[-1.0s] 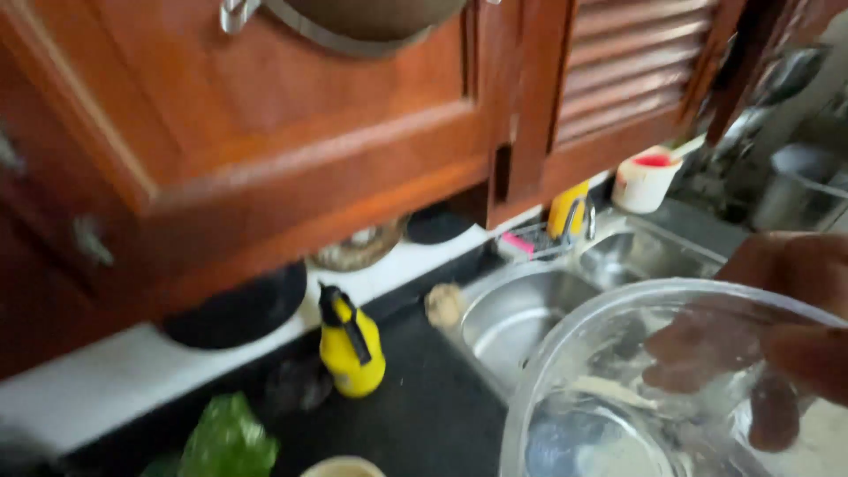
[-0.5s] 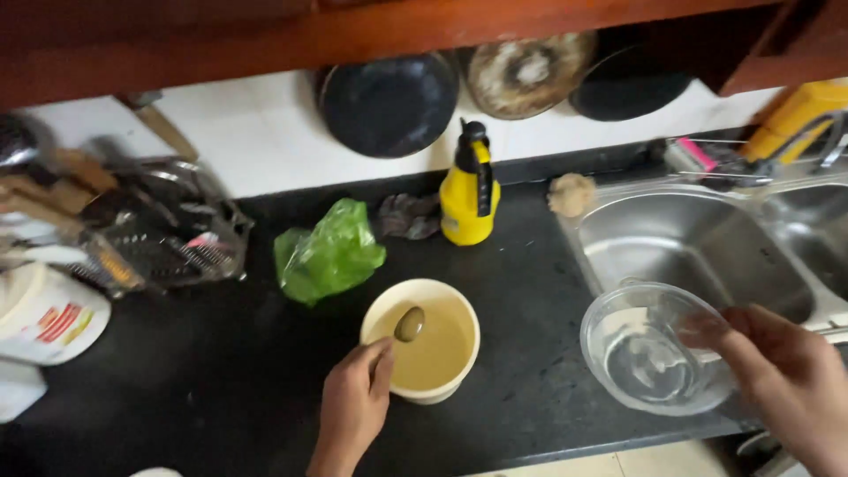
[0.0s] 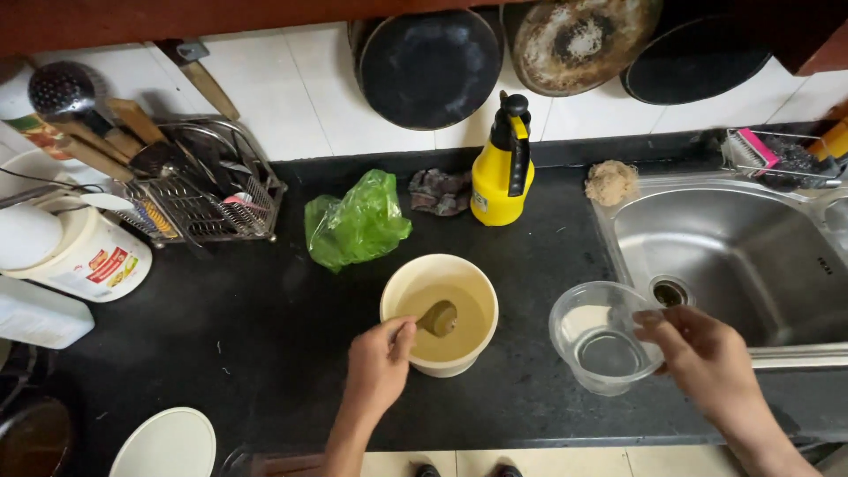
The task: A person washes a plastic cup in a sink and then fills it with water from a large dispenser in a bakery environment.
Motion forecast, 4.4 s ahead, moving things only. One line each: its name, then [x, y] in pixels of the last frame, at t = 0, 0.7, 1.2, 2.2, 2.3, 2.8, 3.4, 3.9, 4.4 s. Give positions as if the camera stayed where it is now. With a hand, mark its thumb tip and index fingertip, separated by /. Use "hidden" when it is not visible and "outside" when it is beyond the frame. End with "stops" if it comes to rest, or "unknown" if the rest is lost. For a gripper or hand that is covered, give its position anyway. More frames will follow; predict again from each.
clear plastic cup: [606, 338] [558, 328] stops
cream plastic bucket: [440, 314] [440, 314] [440, 314] [427, 351] [438, 369] outside [800, 452] [781, 392] [761, 375]
metal ladle: [424, 323] [412, 318] [409, 323] [385, 346] [398, 356] [548, 430] [683, 422] [670, 368] [661, 337]
left hand: [410, 326]/[416, 320] [397, 333]/[401, 322] [389, 339]/[394, 328] [365, 368]/[378, 356] [373, 378]/[387, 364] [516, 438]/[531, 426] [643, 410]/[649, 410] [617, 354]/[627, 354] [590, 317]/[608, 318]
right hand: [650, 320]/[635, 323] [589, 321]/[584, 328] [604, 325]/[593, 335] [477, 369]/[495, 382] [490, 385]/[512, 400] outside outside [835, 398]/outside [812, 376]/[844, 415]

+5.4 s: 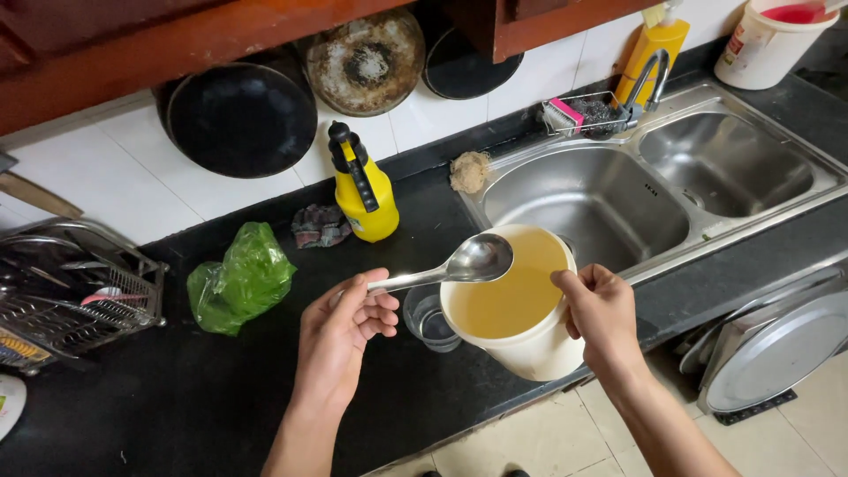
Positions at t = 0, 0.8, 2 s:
cream plastic bucket: [513, 297] [511, 303] [546, 314]
metal ladle: [437, 274] [437, 279] [395, 300]
left hand: [365, 279]/[389, 272] [366, 285]/[390, 278] [336, 311]/[355, 304]
right hand: [558, 276]/[582, 298] [554, 279]/[579, 300] [587, 295]/[606, 314]

